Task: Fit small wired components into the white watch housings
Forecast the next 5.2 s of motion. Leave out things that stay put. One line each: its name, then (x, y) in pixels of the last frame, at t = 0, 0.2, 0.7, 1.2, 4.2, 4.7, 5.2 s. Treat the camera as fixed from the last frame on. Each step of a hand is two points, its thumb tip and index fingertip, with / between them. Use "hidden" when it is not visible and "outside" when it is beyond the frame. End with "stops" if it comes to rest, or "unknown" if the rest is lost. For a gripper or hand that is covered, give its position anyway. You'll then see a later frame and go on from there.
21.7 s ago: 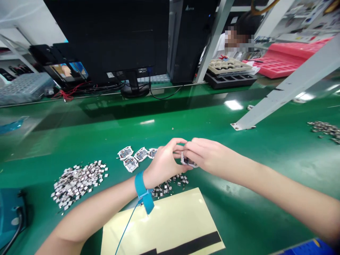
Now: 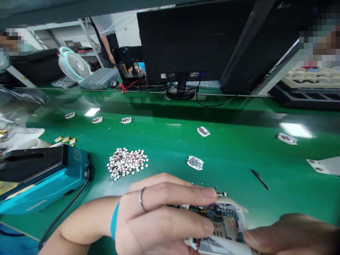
white watch housing: (195, 163) (195, 163) (195, 163) (218, 161) hidden hidden (168, 119)
white watch housing: (218, 225) (212, 206) (163, 126) (140, 124) stops
left hand: (202, 250)/(215, 227) (209, 224)/(204, 209) (169, 123)/(168, 119) (198, 165)/(202, 142) outside/(231, 221) outside/(222, 228) (169, 127)/(164, 125)

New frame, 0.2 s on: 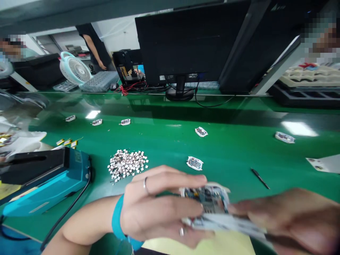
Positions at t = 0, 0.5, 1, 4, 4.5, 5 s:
white watch housing: (194, 163) (194, 163) (194, 157) (228, 218) (227, 221) (166, 121)
white watch housing: (206, 204) (162, 128) (140, 126) stops
left hand: (204, 222)/(199, 207) (168, 125)/(167, 121) (197, 165)/(200, 143) outside/(222, 218) (219, 252)/(214, 224) (167, 129)/(162, 127)

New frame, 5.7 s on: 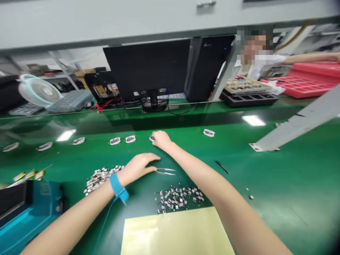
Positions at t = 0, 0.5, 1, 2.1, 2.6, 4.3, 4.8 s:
white watch housing: (154, 139) (201, 166) (201, 166) (193, 170) (192, 169) hidden (195, 175)
left hand: (157, 165)/(160, 157) (183, 178)/(189, 180) (199, 183)/(197, 189) (195, 174)/(195, 173) (190, 171)/(192, 171) unknown
right hand: (154, 141)/(155, 136) (215, 165)/(209, 158) (232, 170)/(231, 168) (213, 163)/(215, 165) (214, 174)/(215, 176) (202, 167)/(204, 170) (197, 181)/(193, 166)

